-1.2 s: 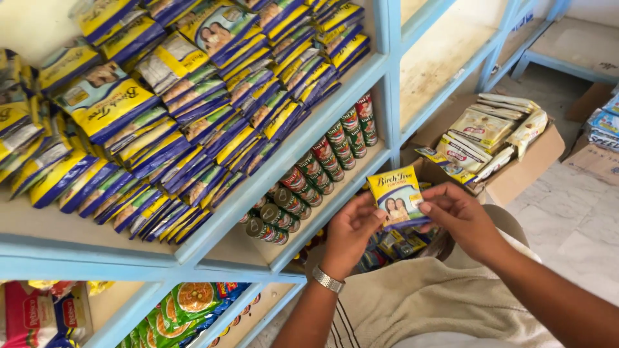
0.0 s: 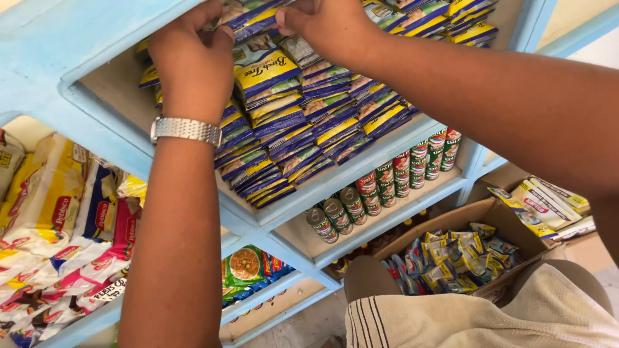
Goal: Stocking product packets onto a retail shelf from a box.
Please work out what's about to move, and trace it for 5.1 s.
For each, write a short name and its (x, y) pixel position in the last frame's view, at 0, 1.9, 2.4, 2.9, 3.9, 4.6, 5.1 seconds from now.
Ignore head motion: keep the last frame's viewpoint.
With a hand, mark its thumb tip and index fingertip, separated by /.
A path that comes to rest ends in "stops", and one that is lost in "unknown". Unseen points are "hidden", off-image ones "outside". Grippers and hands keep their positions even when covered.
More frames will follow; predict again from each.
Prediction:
left hand: (231, 30)/(221, 12) (241, 32)/(231, 22) (257, 19)/(230, 8) (395, 185)/(399, 170) (433, 254)/(433, 246) (422, 239)/(415, 241) (431, 246)/(430, 230)
right hand: (281, 17)/(278, 9) (248, 18)/(253, 15) unknown

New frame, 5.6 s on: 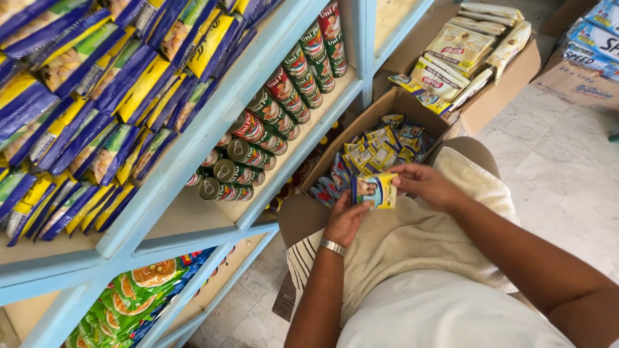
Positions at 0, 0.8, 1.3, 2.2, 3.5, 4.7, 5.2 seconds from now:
yellow and blue Birch Tree milk packet: (374, 190) (367, 188) (377, 201) (373, 219) outside outside hidden
left hand: (367, 204)/(361, 187) (361, 201)/(353, 181) (363, 205)/(361, 187) (346, 208)/(357, 210) (139, 1)/outside outside outside
right hand: (395, 180)/(387, 173) (494, 147)/(506, 139) (385, 194)/(381, 190) (391, 218)/(386, 186) outside outside outside

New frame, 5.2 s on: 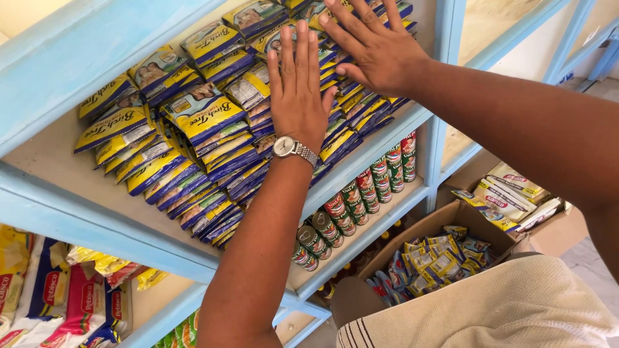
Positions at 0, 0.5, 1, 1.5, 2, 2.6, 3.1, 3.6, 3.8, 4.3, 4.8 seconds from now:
yellow and blue Birch Tree twin milk packet: hidden hidden hidden hidden (416, 255) (421, 242) (438, 242) (445, 260) (441, 264) (439, 281) (453, 282)
left hand: (336, 84)/(309, 29) (384, 151)/(373, 101) (410, 248)/(392, 229) (416, 265)/(411, 254) (412, 266)/(399, 245) (415, 257)/(413, 251) (420, 251)/(418, 248) (424, 267)/(422, 263) (423, 277)/(421, 272) (423, 299)/(425, 294) (437, 318)/(436, 303)

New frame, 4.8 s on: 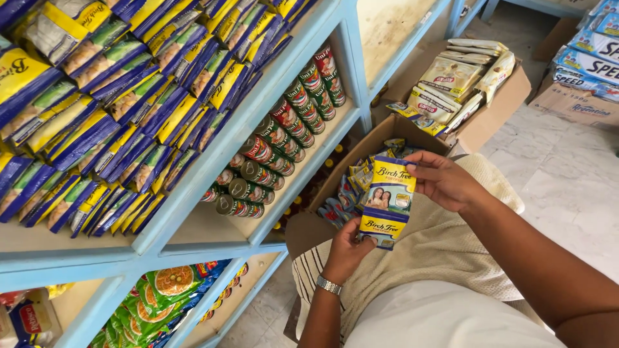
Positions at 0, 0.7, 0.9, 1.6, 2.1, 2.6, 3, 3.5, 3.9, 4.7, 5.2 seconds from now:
yellow and blue Birch Tree twin milk packet: (387, 201) (381, 205) (381, 206) (379, 219) (339, 193) (190, 34) outside outside outside hidden hidden
left hand: (376, 236)/(375, 223) (376, 235)/(367, 210) (377, 228)/(366, 209) (365, 225)/(360, 206) (338, 207)/(331, 178) (174, 70)/(165, 51) outside outside outside unknown
right hand: (411, 166)/(406, 163) (392, 184)/(385, 181) (388, 191)/(383, 179) (393, 203)/(380, 193) (367, 192)/(357, 179) (273, 44)/(246, 30) outside outside outside unknown

